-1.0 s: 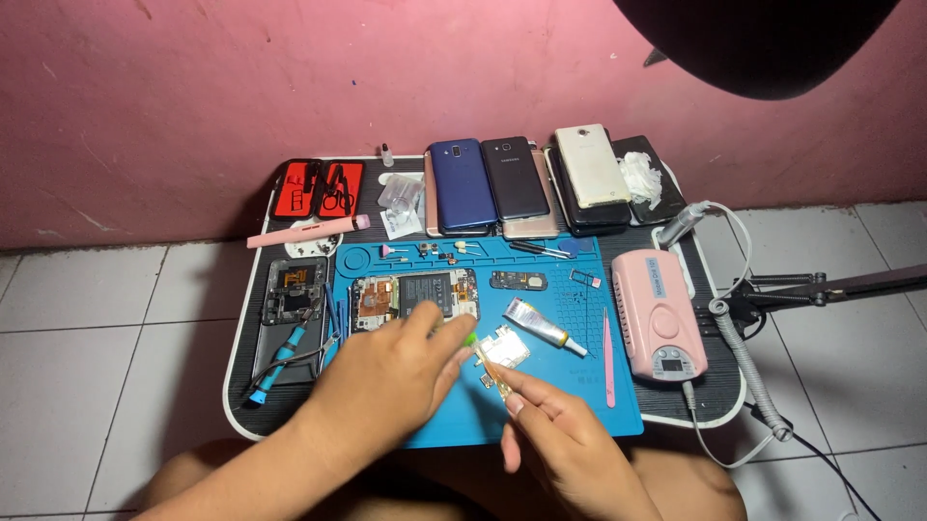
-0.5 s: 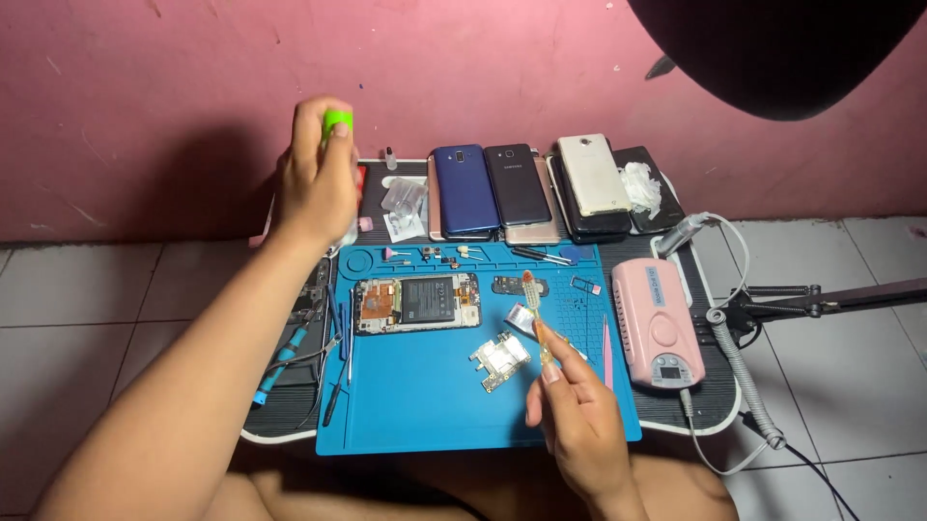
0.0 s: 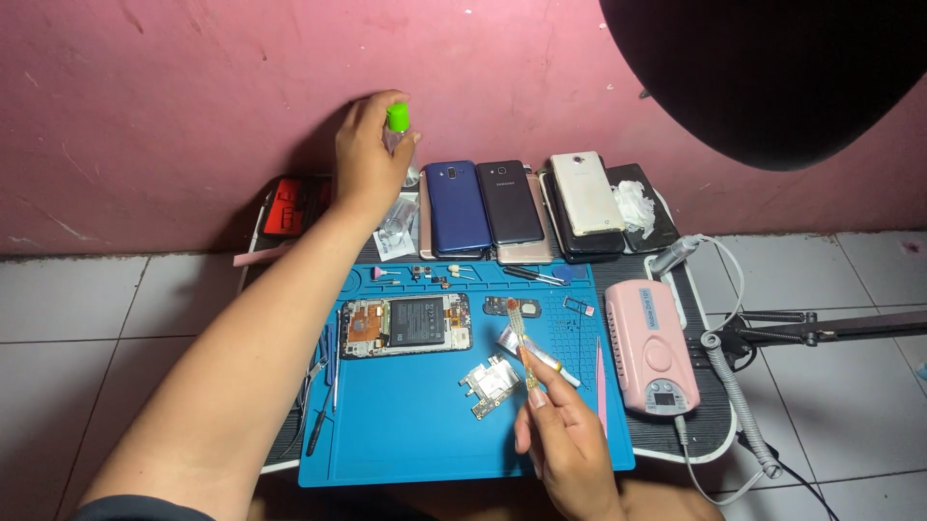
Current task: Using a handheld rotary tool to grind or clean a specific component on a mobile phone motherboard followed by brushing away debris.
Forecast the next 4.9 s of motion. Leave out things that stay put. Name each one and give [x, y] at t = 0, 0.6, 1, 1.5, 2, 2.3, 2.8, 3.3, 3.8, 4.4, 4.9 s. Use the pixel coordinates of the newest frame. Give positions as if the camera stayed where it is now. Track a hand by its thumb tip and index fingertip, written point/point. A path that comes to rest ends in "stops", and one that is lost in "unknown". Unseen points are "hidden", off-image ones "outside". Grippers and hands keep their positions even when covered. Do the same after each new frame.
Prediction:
translucent orange toothbrush: [527, 365] [543, 364] [515, 369] [543, 417] [547, 442] [522, 469] [512, 473] [525, 449] [519, 440] [517, 431] [523, 428]
phone motherboard: [490, 384] [490, 384] [493, 383] [463, 397] [474, 398] stops
left hand: [413, 136]/[404, 100] [411, 154]/[387, 100] [402, 375]/[397, 326] [403, 350]/[487, 334] [408, 344]/[504, 340] [399, 345]/[514, 339] [395, 351]/[513, 341] [388, 355]/[509, 340] [395, 353]/[513, 342] stops
right hand: [531, 393]/[520, 348] [503, 404]/[539, 414] [483, 414]/[521, 398] [546, 456]/[536, 427] [547, 492]/[533, 444] [545, 500]/[528, 455] [535, 495]/[518, 450] [536, 483]/[521, 443] [526, 477]/[513, 436] [520, 462]/[508, 422] [523, 466]/[512, 421]

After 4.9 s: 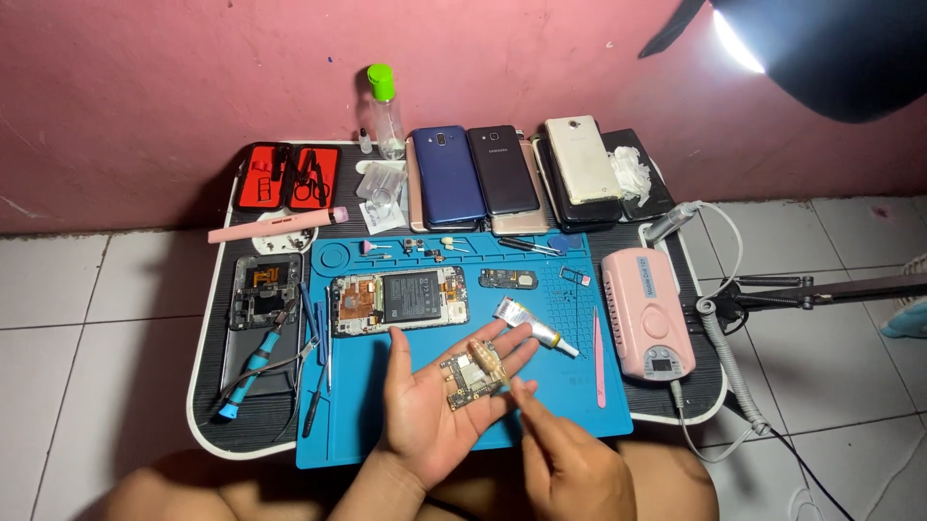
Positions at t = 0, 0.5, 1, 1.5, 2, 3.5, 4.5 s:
translucent orange toothbrush: [517, 397] [540, 394] [539, 397] [521, 378] [513, 386] [501, 382] [539, 388]
phone motherboard: [474, 375] [474, 362] stops
left hand: [391, 322]/[505, 317] [392, 308]/[510, 307] [404, 299]/[513, 303] [424, 294]/[523, 307] [420, 296]/[522, 308] [411, 300]/[518, 309] [405, 297]/[514, 303]
right hand: [518, 433]/[506, 391] [546, 442]/[532, 399] [552, 427]/[537, 386] [530, 412]/[519, 371] [518, 425]/[508, 385] [517, 408]/[505, 364] [546, 428]/[533, 381]

